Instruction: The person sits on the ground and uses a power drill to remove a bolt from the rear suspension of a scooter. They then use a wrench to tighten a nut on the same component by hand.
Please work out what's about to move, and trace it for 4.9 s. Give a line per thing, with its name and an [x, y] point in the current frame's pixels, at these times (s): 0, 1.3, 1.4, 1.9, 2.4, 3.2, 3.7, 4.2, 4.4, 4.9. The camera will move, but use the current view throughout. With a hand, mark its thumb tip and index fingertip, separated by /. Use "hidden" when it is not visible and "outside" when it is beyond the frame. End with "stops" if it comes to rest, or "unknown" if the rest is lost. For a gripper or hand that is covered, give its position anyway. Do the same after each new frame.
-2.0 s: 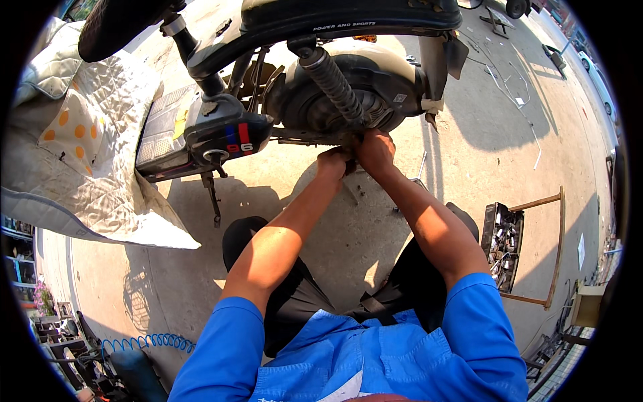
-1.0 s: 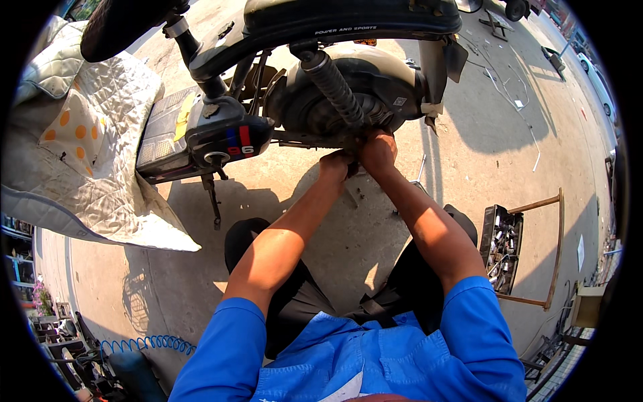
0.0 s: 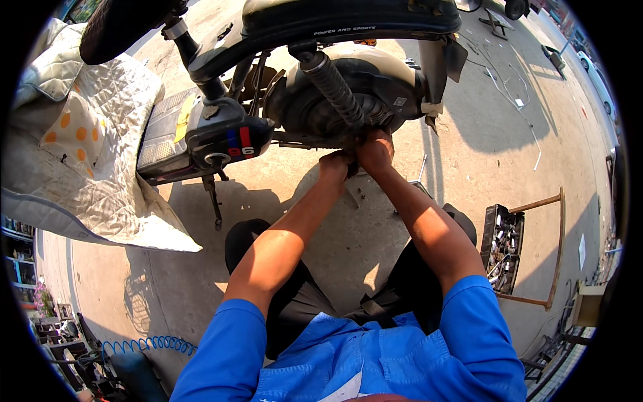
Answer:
right hand: [359, 137]/[364, 133] [356, 140]/[366, 132] [356, 138]/[366, 128] [358, 140]/[371, 122] [358, 140]/[371, 125] [358, 138]/[377, 126] [356, 139]/[369, 138] [355, 140]/[363, 140] [356, 140]/[362, 139] [355, 143]/[362, 145]

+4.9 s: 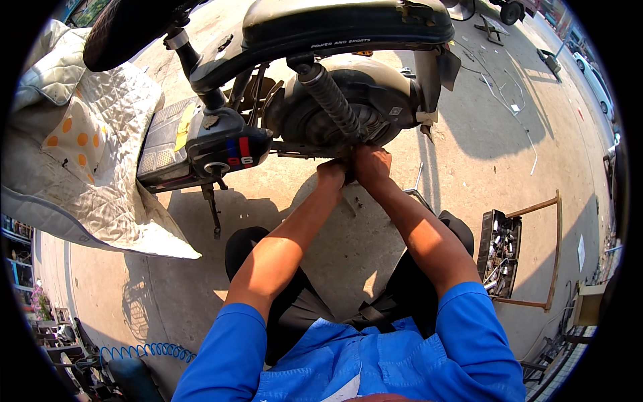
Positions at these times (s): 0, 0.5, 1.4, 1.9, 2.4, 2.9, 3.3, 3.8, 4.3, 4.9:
right hand: [352, 152]/[359, 154] [353, 147]/[360, 147] [352, 149]/[361, 149] [351, 152]/[362, 149] [352, 149]/[360, 146] [353, 149]/[363, 141] [356, 149]/[371, 130] stops

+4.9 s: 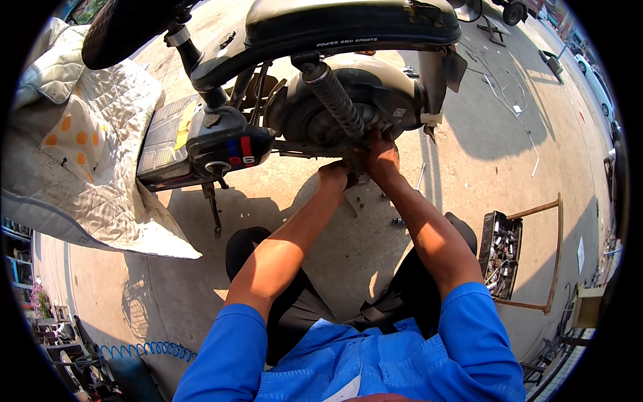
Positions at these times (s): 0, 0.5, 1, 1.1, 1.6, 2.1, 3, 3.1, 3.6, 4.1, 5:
right hand: [359, 149]/[371, 127] [359, 150]/[371, 128] [356, 149]/[371, 129] [359, 149]/[371, 132] [359, 148]/[373, 133] [360, 150]/[373, 126] [358, 148]/[378, 137] [359, 148]/[379, 140] [358, 148]/[367, 146] [355, 150]/[361, 151] [352, 152]/[362, 152]

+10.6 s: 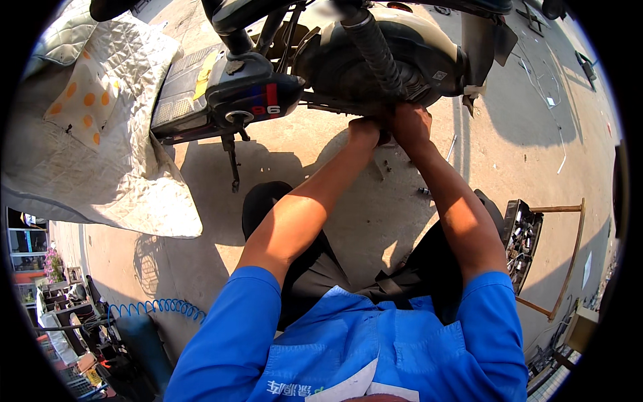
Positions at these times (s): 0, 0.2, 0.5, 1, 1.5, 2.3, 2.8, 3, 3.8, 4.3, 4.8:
left hand: [383, 120]/[385, 121] [382, 118]/[385, 118] [383, 114]/[385, 119] [384, 116]/[385, 118] [384, 116]/[385, 120] [378, 121]/[381, 120] [378, 120]/[379, 117] [376, 118]/[377, 116] [373, 119]/[374, 117] [356, 118]/[358, 118] [315, 118]/[321, 116]
right hand: [386, 109]/[396, 111] [385, 110]/[396, 111] [391, 108]/[398, 111] [390, 109]/[398, 112] [390, 110]/[398, 114] [390, 118]/[392, 118] [388, 118]/[389, 117] [387, 119]/[387, 118] [396, 115]/[397, 117] [431, 114]/[432, 119] [463, 131]/[466, 132]

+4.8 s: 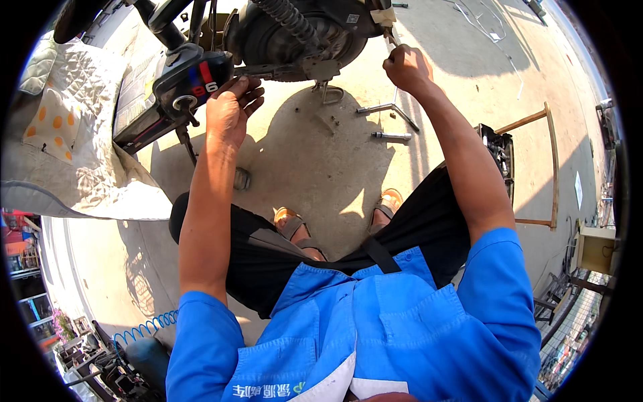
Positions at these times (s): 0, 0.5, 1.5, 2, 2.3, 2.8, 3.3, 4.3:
grey scooter pedal: [241, 179] [241, 179] [241, 179] [241, 179] [239, 178] [211, 186] [229, 197] [249, 205]
left hand: [242, 79]/[248, 77] [189, 85]/[200, 80] [117, 149]/[124, 141] [209, 197]/[213, 194] [234, 188]/[235, 184] [206, 196]/[209, 194] [217, 207]/[220, 205] [215, 161]/[217, 163]
right hand: [390, 60]/[395, 62] [431, 70]/[435, 69] [435, 62]/[443, 68] [417, 80]/[424, 82] [421, 86]/[430, 87] [420, 85]/[428, 87] [462, 84]/[466, 87] [459, 237]/[464, 236]

